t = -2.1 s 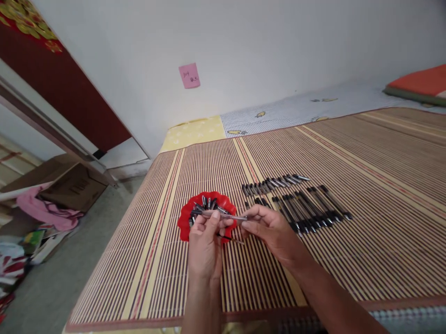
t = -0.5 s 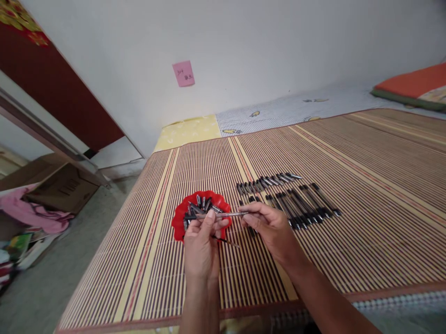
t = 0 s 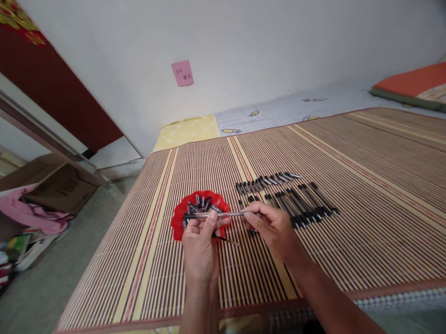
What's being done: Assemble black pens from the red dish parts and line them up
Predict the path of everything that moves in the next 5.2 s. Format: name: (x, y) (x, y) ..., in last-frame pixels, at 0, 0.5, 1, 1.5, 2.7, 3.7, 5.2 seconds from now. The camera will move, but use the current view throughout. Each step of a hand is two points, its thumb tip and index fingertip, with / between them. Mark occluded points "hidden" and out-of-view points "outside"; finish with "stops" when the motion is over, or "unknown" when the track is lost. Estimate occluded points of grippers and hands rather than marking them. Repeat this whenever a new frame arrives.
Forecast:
black pen with clear barrel: (220, 214) (221, 214) (220, 215) (218, 216) (217, 217) (213, 222) (351, 186)
left hand: (219, 210)/(210, 214) (220, 212)/(211, 214) (219, 211)/(213, 211) (217, 212)/(212, 210) (214, 211)/(213, 215) (204, 210)/(206, 209) (212, 215)/(214, 207)
right hand: (246, 213)/(244, 220) (247, 213)/(243, 213) (247, 214)/(246, 226) (242, 217)/(242, 230) (241, 220)/(245, 238) (256, 208)/(247, 209) (335, 175)/(352, 187)

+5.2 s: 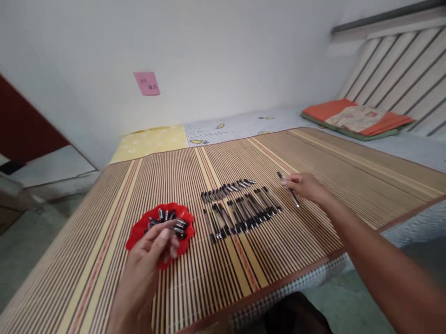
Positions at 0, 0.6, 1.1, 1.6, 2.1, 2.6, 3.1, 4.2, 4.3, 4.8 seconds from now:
black pen with clear barrel: (289, 190) (279, 195) (274, 201) stops
left hand: (171, 231)/(176, 221) (158, 230)/(164, 222) (80, 251)/(90, 251) (72, 265)/(79, 262) (80, 261)/(84, 259) (80, 259)/(86, 258) (85, 258)/(90, 257) (102, 246)/(110, 245) (104, 246)/(110, 245) (105, 243)/(114, 241)
right hand: (278, 182)/(290, 190) (277, 188)/(279, 193) (264, 186)/(267, 194) (172, 240)/(165, 249) (177, 245)/(174, 242) (176, 243)/(175, 236) (177, 242)/(178, 242) (183, 222)/(183, 225) (183, 225)/(184, 228) (175, 231)/(179, 231)

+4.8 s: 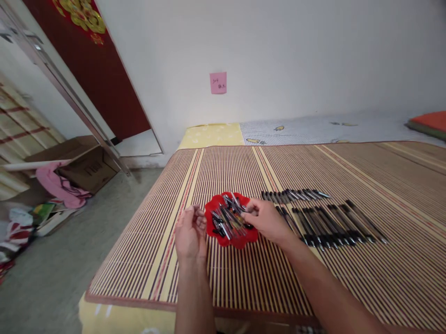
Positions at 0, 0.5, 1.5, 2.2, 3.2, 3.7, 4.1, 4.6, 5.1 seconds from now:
black pen with clear barrel: hidden (230, 208) (226, 211) (240, 209) (247, 219) (210, 214) (221, 215) (202, 214) (211, 212)
thin black ink refill: hidden (243, 201) (258, 203) (275, 198) (255, 232) hidden hidden hidden hidden
left hand: (195, 205)/(198, 206) (238, 214)/(233, 216) (229, 209)/(222, 206) (238, 213)/(243, 203) (254, 226)/(250, 226) (220, 213)/(214, 213) (227, 211)/(220, 209) (205, 208)/(201, 209) (216, 209)/(209, 210)
right hand: (242, 215)/(247, 217) (245, 215)/(247, 220) (270, 213)/(264, 215) (298, 200)/(293, 201) (259, 219)/(263, 224) (259, 208)/(256, 208) (243, 221)/(240, 222) (256, 221)/(252, 225) unknown

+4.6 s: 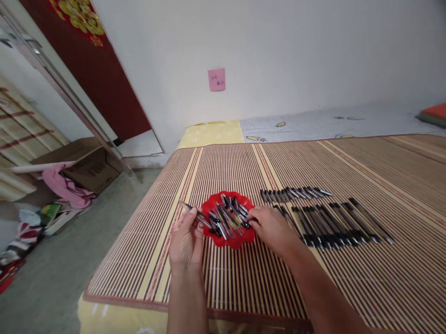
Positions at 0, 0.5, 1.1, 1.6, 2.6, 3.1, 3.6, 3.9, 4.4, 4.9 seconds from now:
black pen with clear barrel: (196, 214) (205, 212) (207, 212) (213, 211) (218, 211) (219, 212) (218, 212) (218, 214) (175, 218) (178, 216)
black pen tip section: hidden hidden (239, 215) (238, 211) (240, 211) (242, 213) (239, 212) (238, 214) (189, 214) (193, 219)
left hand: (199, 208)/(195, 209) (210, 209)/(204, 209) (208, 208)/(203, 208) (211, 206)/(206, 208) (219, 205)/(213, 207) (222, 206)/(214, 208) (224, 207)/(215, 208) (225, 206)/(216, 208) (170, 213)/(173, 213) (174, 212)/(175, 209)

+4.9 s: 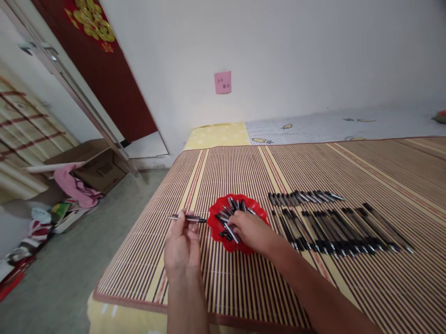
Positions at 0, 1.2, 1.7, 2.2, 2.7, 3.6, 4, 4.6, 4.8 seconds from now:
black pen with clear barrel: (187, 218) (196, 220) (218, 228) (250, 233) (262, 231) (261, 239) (271, 248) (254, 238) (244, 228)
black pen tip section: (202, 221) (208, 236) (222, 251) (251, 262) (257, 264) (269, 267) (275, 273) (259, 256) (250, 247)
black pen cap: hidden hidden (226, 210) (271, 207) (275, 213) (268, 218) (273, 223) (259, 213) (255, 210)
left hand: (183, 213)/(184, 211) (196, 209)/(198, 203) (225, 213)/(226, 216) (256, 225)/(263, 224) (271, 234)/(278, 236) (282, 240)/(266, 235) (276, 236)/(273, 240) (253, 219)/(248, 218) (245, 214)/(236, 210)
right hand: (236, 231)/(228, 231) (228, 216)/(223, 219) (230, 212)/(228, 211) (269, 209)/(265, 202) (274, 215)/(271, 213) (272, 218)/(263, 215) (271, 218)/(266, 216) (256, 241)/(258, 242) (251, 241)/(255, 242)

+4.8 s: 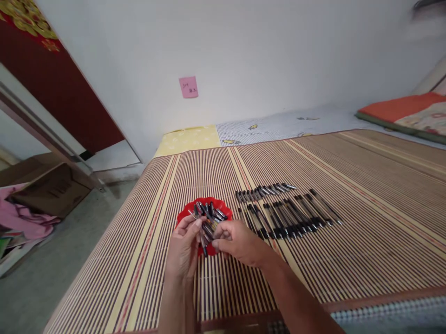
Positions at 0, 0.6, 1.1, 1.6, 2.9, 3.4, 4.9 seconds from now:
black pen with clear barrel: (201, 234) (210, 224) (241, 225) (341, 203) (338, 207) stops
black pen tip section: (206, 252) (220, 243) (255, 247) hidden (350, 219) stops
black pen cap: (210, 215) (197, 208) (229, 205) (328, 190) (325, 195) stops
left hand: (205, 220)/(200, 216) (206, 215)/(194, 203) (236, 217)/(216, 198) (238, 215)/(230, 207) (160, 225)/(159, 220) (170, 222)/(171, 219) (179, 219)/(178, 217)
right hand: (214, 244)/(218, 244) (221, 237)/(224, 237) (243, 238)/(247, 235) (345, 203)/(348, 207) (252, 205)/(249, 204) (235, 221)/(231, 219) (231, 215)/(226, 210)

